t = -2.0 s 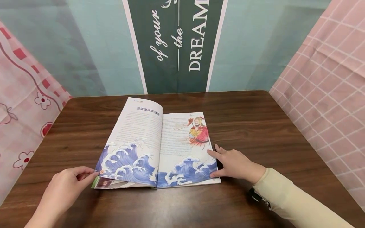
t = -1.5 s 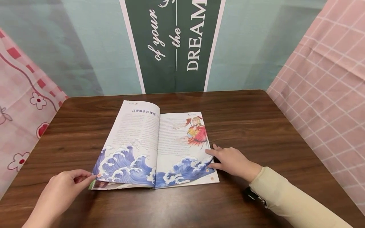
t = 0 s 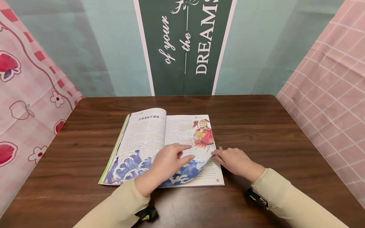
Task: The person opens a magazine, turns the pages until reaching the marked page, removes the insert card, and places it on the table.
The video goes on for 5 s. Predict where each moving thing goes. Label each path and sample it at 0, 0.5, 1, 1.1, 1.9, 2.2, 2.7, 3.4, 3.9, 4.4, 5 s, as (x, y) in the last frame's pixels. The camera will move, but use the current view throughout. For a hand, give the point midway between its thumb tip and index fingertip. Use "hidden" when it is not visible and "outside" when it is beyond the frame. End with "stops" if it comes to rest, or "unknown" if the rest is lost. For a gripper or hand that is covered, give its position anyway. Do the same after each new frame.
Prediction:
left hand: (197, 153) (214, 156) (196, 150) (189, 150) (134, 160) (121, 169) (110, 178) (125, 162) (170, 161) (213, 158) (209, 153)
right hand: (217, 159) (217, 159) (219, 152) (219, 153) (218, 167) (218, 169) (218, 169) (217, 163) (220, 158) (218, 159) (218, 151)

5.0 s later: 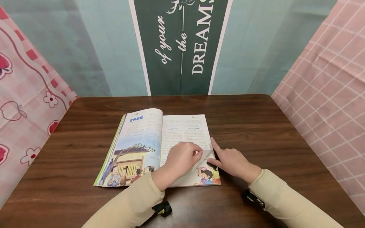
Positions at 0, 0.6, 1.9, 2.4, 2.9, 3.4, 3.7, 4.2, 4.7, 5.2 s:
left hand: (205, 153) (165, 147) (101, 185) (100, 185) (105, 180) (178, 156) (201, 150) (206, 148) (201, 147) (166, 147)
right hand: (214, 151) (214, 165) (213, 167) (216, 160) (217, 158) (216, 159) (215, 158) (215, 157) (214, 151) (214, 164)

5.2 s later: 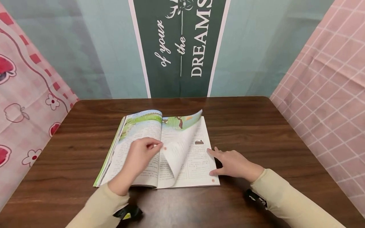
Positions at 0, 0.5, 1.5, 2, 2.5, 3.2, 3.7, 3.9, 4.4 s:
left hand: (165, 146) (127, 154) (95, 173) (100, 182) (136, 162) (211, 158) (157, 155) (127, 163) (101, 181)
right hand: (213, 164) (212, 168) (214, 159) (215, 157) (216, 157) (214, 156) (213, 157) (213, 165) (212, 168)

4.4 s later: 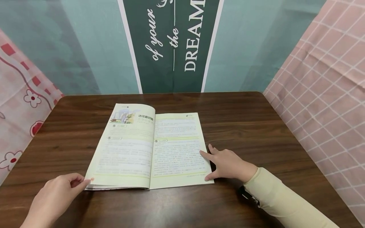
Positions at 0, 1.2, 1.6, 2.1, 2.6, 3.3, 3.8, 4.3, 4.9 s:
left hand: (90, 185) (201, 162) (185, 156) (118, 164) (94, 181) (99, 180) (112, 166) (182, 157) (203, 153)
right hand: (206, 167) (208, 156) (209, 152) (207, 167) (206, 166) (209, 154) stops

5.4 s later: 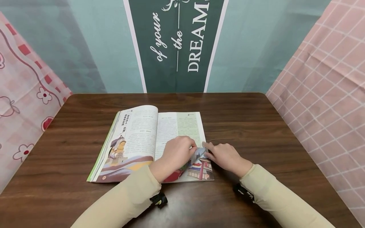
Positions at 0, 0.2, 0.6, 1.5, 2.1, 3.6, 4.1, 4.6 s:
left hand: (199, 149) (185, 141) (120, 148) (96, 178) (111, 167) (199, 151) (152, 146) (126, 149)
right hand: (208, 152) (211, 148) (208, 156) (207, 166) (206, 161) (210, 149) (208, 163) (208, 166)

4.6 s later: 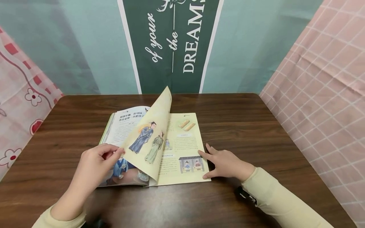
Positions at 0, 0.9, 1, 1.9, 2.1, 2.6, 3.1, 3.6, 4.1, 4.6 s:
left hand: (124, 152) (92, 172) (93, 174) (99, 174) (122, 169) (194, 159) (201, 162) (177, 151) (119, 162) (94, 181)
right hand: (205, 166) (204, 163) (204, 163) (207, 156) (207, 156) (206, 157) (205, 156) (206, 154) (205, 165) (205, 168)

